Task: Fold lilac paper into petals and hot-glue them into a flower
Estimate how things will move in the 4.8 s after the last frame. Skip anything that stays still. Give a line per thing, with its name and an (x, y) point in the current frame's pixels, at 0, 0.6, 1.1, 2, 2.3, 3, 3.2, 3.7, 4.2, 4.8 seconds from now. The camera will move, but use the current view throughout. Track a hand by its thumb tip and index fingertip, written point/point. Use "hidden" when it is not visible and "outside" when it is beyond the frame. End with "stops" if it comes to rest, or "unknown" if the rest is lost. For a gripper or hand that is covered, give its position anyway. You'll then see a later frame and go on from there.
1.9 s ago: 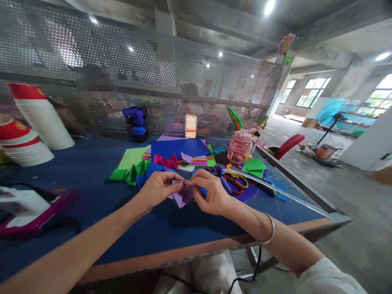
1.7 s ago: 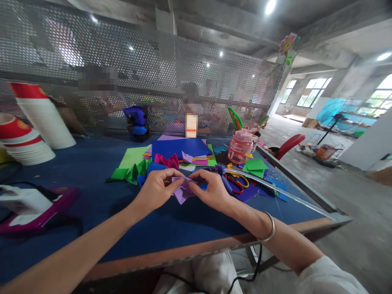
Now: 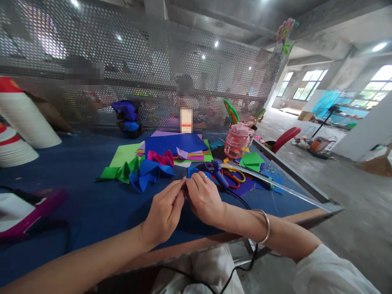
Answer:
folded lilac paper: hidden (185, 187) (179, 174) (180, 183) (182, 183) (181, 185) (181, 185) (183, 186) (182, 188) (182, 191)
left hand: (183, 193)/(194, 185) (184, 177)/(186, 174) (177, 173)/(175, 171) (179, 174)/(179, 173) (180, 176)/(180, 174) (181, 176)/(179, 176) (182, 176)/(178, 176) (184, 177)/(182, 177) (181, 178)/(181, 177) (182, 180)/(183, 181)
right hand: (188, 186)/(185, 190) (186, 177)/(185, 180) (184, 175)/(187, 168) (186, 172)/(188, 183) (186, 171)/(184, 179) (187, 174)/(180, 178) (187, 174)/(179, 173) (188, 178)/(181, 172) (188, 178)/(181, 178) (183, 178)/(187, 182)

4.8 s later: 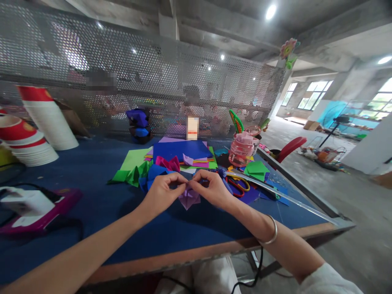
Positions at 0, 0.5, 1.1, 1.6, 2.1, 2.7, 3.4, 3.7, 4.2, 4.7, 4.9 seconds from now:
folded lilac paper: (189, 196) (187, 196) (188, 200) (187, 195) (188, 199) (190, 201) (186, 183) (189, 183) (187, 188) stops
left hand: (189, 185)/(190, 186) (187, 185)/(189, 189) (187, 188)/(189, 189) (184, 186)/(187, 189) (188, 186)/(189, 190) (188, 189)/(188, 202) (184, 179)/(188, 172) (190, 186)/(190, 179) stops
right hand: (190, 183)/(194, 187) (189, 185)/(188, 190) (192, 187)/(190, 191) (191, 186)/(189, 187) (194, 188)/(193, 192) (193, 191)/(192, 196) (185, 191)/(190, 186) (196, 183)/(196, 185) (194, 183)/(189, 179) (195, 183)/(189, 186) (196, 184)/(189, 186)

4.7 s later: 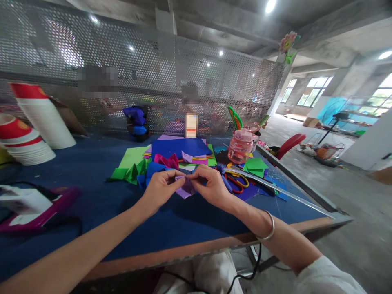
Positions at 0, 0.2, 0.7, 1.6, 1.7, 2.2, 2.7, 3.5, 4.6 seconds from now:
left hand: (188, 179)/(189, 178) (189, 181)/(189, 179) (190, 181)/(189, 180) (190, 186)/(192, 187) (191, 189)/(194, 187) (191, 192)/(193, 191) (188, 178)/(188, 174) (186, 184)/(190, 177) (189, 185)/(187, 193)
right hand: (193, 179)/(188, 182) (194, 181)/(188, 183) (196, 183)/(187, 184) (194, 184)/(193, 187) (194, 183)/(194, 188) (196, 184)/(195, 191) (188, 182)/(188, 176) (193, 182)/(189, 181) (190, 183)/(192, 188)

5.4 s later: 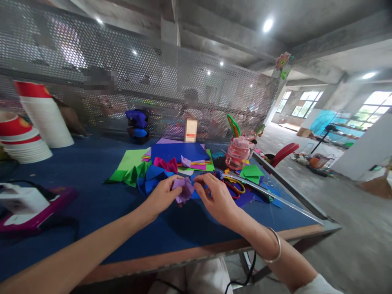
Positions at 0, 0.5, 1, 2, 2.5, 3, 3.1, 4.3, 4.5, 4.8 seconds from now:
folded lilac paper: (183, 190) (179, 183) (178, 184) (180, 190) (179, 192) (179, 191) (179, 191) (177, 183) stops
blue hot glue gun with long glue stick: (217, 176) (216, 177) (219, 174) (201, 192) (200, 193) (200, 194) (200, 194) (214, 178) stops
left hand: (187, 189)/(189, 184) (182, 183)/(184, 185) (182, 183)/(183, 185) (178, 190)/(179, 197) (177, 192)/(179, 198) (178, 190)/(179, 197) (178, 190)/(179, 197) (177, 183)/(179, 187) stops
right hand: (197, 186)/(193, 186) (217, 188)/(221, 183) (213, 181)/(215, 183) (203, 197)/(206, 197) (203, 198)/(206, 198) (203, 200)/(207, 200) (203, 200)/(207, 200) (209, 184)/(210, 183) (210, 185)/(213, 184) (216, 190)/(220, 188)

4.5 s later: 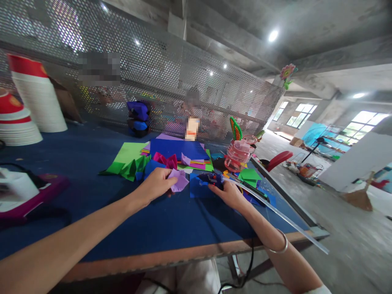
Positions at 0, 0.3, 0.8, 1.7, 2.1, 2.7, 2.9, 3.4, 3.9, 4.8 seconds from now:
folded lilac paper: (178, 180) (178, 181) (180, 184) (183, 185) (183, 187) (183, 186) (184, 188) (185, 191) stops
left hand: (178, 181)/(179, 185) (178, 181)/(179, 186) (184, 183)/(183, 187) (189, 180)/(183, 185) (189, 183)/(185, 187) (185, 182)/(185, 184) (186, 182)/(185, 186) (186, 184)/(189, 188) (186, 187)/(189, 190) (188, 187)/(189, 192)
right hand: (210, 185)/(212, 184) (216, 191)/(219, 189) (201, 193)/(199, 188) (193, 185)/(184, 180) (198, 185)/(183, 185) (197, 181)/(189, 176) (192, 181)/(189, 183) (191, 185)/(189, 188) (191, 188)/(190, 190) (190, 190)/(192, 192)

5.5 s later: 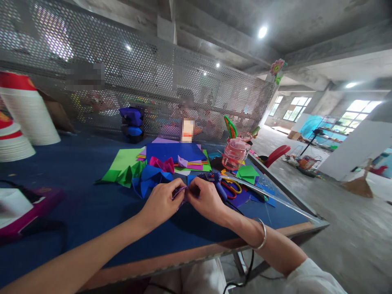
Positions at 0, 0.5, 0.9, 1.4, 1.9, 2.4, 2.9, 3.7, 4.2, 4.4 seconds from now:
left hand: (184, 190)/(186, 194) (185, 190)/(186, 193) (182, 189)/(185, 192) (182, 187)/(183, 190) (185, 188)/(187, 192) (185, 191)/(189, 191) (183, 190)/(187, 192) (182, 192)/(191, 188) (181, 186)/(189, 182) (179, 181)/(186, 174)
right hand: (188, 192)/(190, 195) (189, 192)/(191, 194) (189, 194)/(190, 195) (187, 190)/(186, 191) (189, 191)/(188, 192) (190, 190)/(189, 190) (190, 191)/(190, 193) (189, 192)/(190, 192) (188, 192)/(186, 192) (184, 192)/(185, 182)

